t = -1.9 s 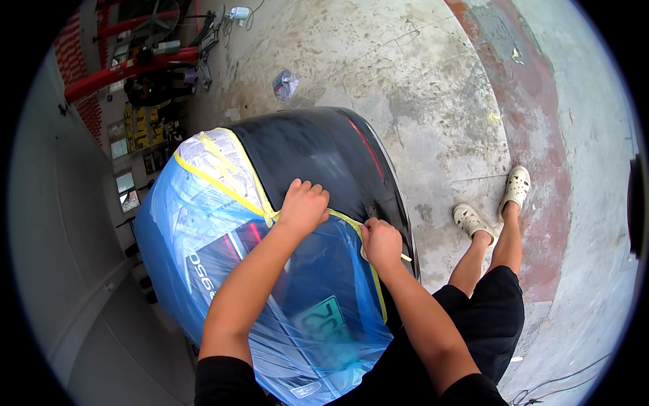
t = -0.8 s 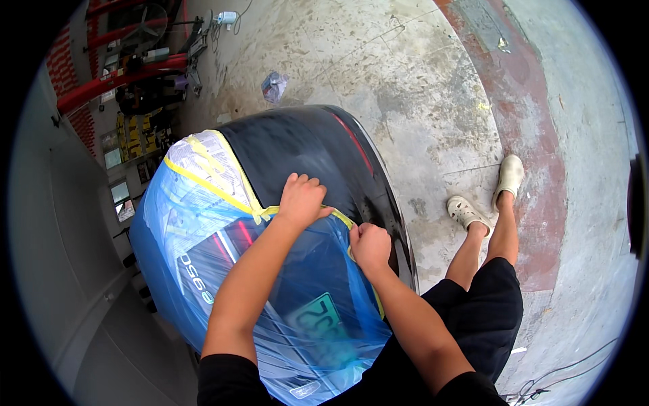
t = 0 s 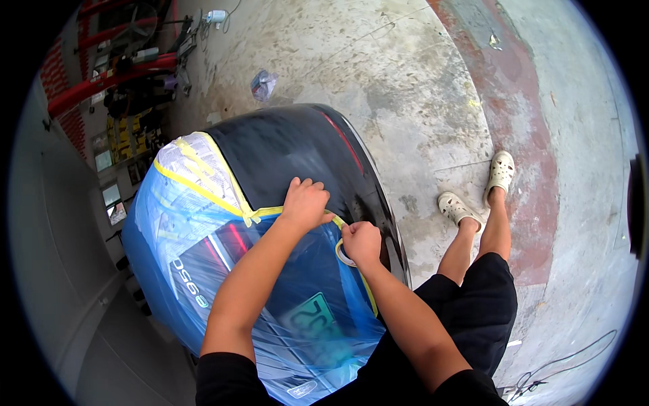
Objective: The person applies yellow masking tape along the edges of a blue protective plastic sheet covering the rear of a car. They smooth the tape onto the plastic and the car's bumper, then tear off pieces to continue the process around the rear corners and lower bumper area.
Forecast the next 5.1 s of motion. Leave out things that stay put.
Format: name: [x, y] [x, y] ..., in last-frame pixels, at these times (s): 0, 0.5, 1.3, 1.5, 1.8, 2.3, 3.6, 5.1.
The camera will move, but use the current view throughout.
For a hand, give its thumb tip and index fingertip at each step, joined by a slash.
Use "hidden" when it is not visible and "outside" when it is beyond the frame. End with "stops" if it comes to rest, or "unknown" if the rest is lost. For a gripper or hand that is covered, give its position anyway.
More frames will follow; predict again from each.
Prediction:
roll of yellow masking tape: [347, 253] [349, 254] [356, 270] [359, 275] [367, 291] [401, 302] [430, 84] [381, 120]
left hand: [329, 217]/[320, 202] [331, 216]/[323, 203] [341, 225]/[338, 210] [341, 225]/[339, 211] [341, 226]/[339, 211] [359, 249]/[358, 249] [422, 93]/[418, 94] [371, 145]/[373, 146]
right hand: [344, 227]/[350, 236] [343, 228]/[349, 237] [352, 244]/[356, 253] [354, 249]/[357, 259] [357, 264]/[362, 277] [384, 282]/[392, 291] [434, 86]/[419, 89] [384, 112]/[377, 120]

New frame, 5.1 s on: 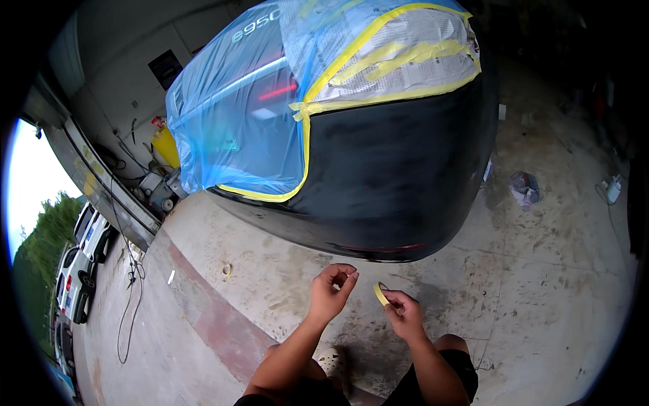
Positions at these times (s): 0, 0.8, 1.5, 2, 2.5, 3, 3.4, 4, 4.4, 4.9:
roll of yellow masking tape: [382, 295] [392, 297] [393, 315] [385, 312] [403, 309] [424, 281] [437, 273] [432, 256] [433, 255] [437, 253]
left hand: [355, 273]/[353, 273] [375, 310]/[379, 303] [379, 307]/[381, 304] [365, 292]/[365, 292] [372, 290]/[371, 283] [357, 265]/[358, 263] [344, 250]/[338, 246] [340, 239]/[339, 239] stops
right hand: [387, 305]/[386, 292] [386, 318]/[399, 298] [385, 323]/[398, 298] [390, 327]/[391, 326] [404, 323]/[409, 323] [417, 287]/[424, 292] [434, 273]/[440, 279] [424, 261]/[435, 263] [426, 260]/[435, 264] [429, 255]/[439, 259]

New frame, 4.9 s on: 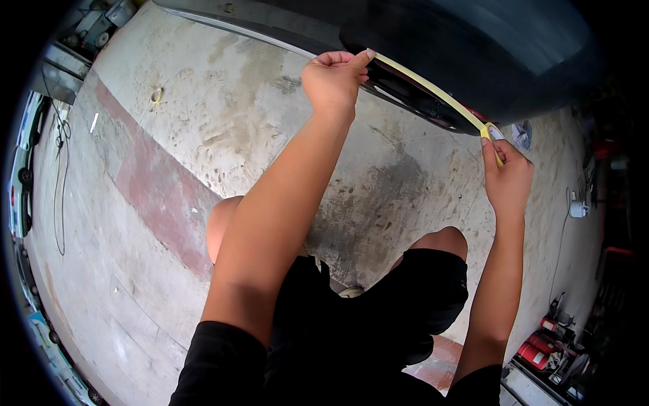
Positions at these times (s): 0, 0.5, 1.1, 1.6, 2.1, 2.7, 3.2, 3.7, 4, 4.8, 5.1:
roll of yellow masking tape: [495, 143] [497, 148] [504, 137] [500, 132] [492, 128] [506, 135] [504, 128] [502, 126] [495, 123] stops
left hand: [370, 53]/[360, 57] [366, 48]/[357, 52] [355, 39]/[348, 44] [408, 103]/[389, 57] [452, 130]/[436, 85] [446, 131]/[434, 83] [440, 141]/[464, 106] [442, 112]/[479, 109] [443, 99]/[479, 106] stops
right hand: [486, 139]/[491, 151] [487, 143]/[494, 152] [488, 119]/[504, 147] [483, 115]/[497, 145] [482, 120]/[484, 135] [498, 127]/[503, 142] [501, 123]/[507, 138] [495, 114]/[499, 132] [488, 116]/[490, 129] [497, 127]/[499, 122] [507, 124]/[505, 113]

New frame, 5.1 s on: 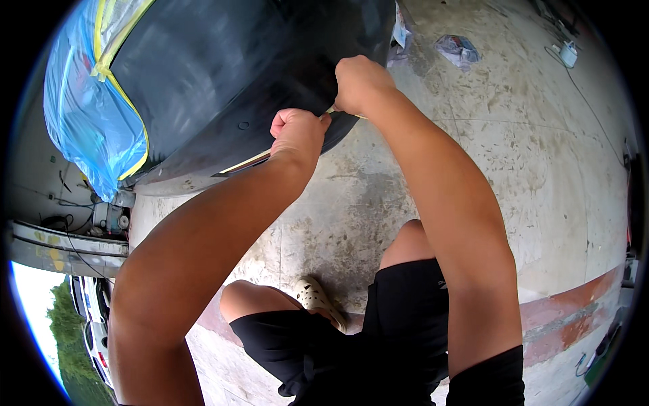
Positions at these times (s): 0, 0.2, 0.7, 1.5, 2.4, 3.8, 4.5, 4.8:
roll of yellow masking tape: [355, 110] [431, 71] [380, 164] [367, 191] [313, 184] [294, 182] [291, 177] [297, 187]
left hand: [279, 148]/[328, 111] [280, 149]/[329, 112] [286, 154]/[323, 110] [275, 151]/[320, 113] [304, 225]/[285, 189] [307, 224]/[291, 200] [310, 225]/[291, 191] [310, 227]/[295, 200]
right hand: [358, 96]/[353, 88] [398, 73]/[405, 59] [361, 148]/[373, 147] [363, 163]/[362, 173] [315, 160]/[331, 116] [301, 148]/[323, 122] [299, 141]/[328, 115] [302, 153]/[325, 120]

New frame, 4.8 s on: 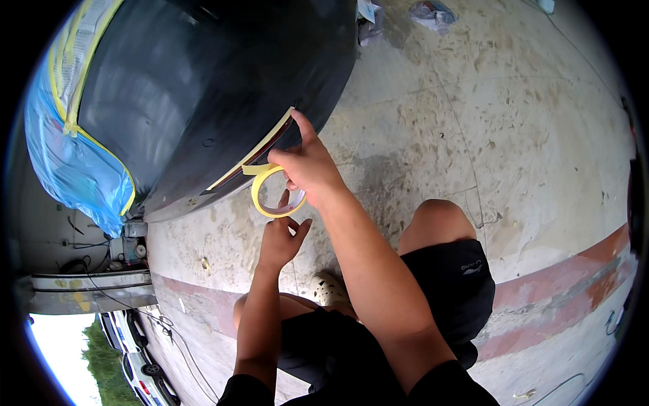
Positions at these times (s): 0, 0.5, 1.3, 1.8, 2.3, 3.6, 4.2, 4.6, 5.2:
roll of yellow masking tape: [279, 191] [282, 196] [287, 189] [289, 187] [287, 199] [294, 198] [290, 193] [314, 203] [326, 208]
left hand: [307, 227]/[288, 202] [308, 229]/[289, 199] [303, 231]/[281, 200] [298, 235]/[276, 202] [305, 232]/[286, 200] [310, 233]/[291, 201] [309, 231]/[293, 203] [281, 204]/[284, 196] [274, 214]/[270, 207]
right hand: [274, 156]/[295, 117] [275, 167]/[298, 115] [281, 164]/[302, 112] [283, 157]/[302, 110] [281, 169]/[295, 123] [287, 173]/[300, 113] [286, 163]/[300, 112] [309, 201]/[303, 153] [315, 211]/[324, 211]

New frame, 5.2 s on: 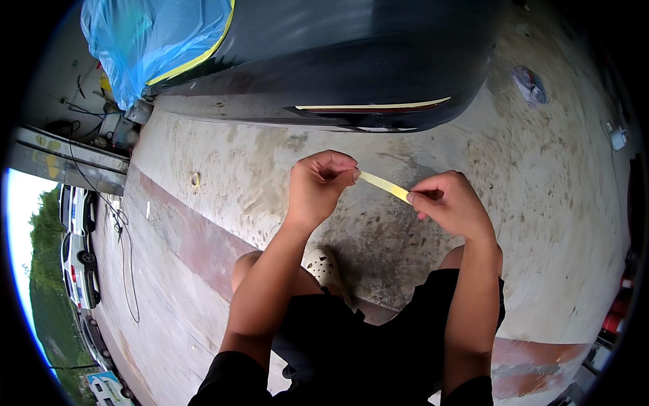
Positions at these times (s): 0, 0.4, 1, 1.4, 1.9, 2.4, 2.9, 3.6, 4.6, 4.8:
roll of yellow masking tape: [419, 200] [438, 175] [447, 128] [448, 123] [449, 122] [448, 122] [447, 122] [444, 122] [483, 121] [481, 112]
left hand: [353, 174]/[352, 165] [329, 141]/[325, 135] [313, 112]/[310, 113] [314, 110]/[311, 110] [312, 110]/[311, 110] [312, 109]/[304, 111] [309, 115]/[297, 122] [339, 112]/[324, 120] [394, 110]/[369, 121] [392, 111]/[371, 123]
right hand: [410, 197]/[412, 201] [433, 184]/[435, 185] [428, 128]/[449, 142] [425, 117]/[449, 136] [425, 117]/[448, 138] [423, 116]/[447, 138] [420, 115]/[443, 137] [416, 114]/[436, 135] [452, 120]/[468, 132] [451, 109]/[462, 123]

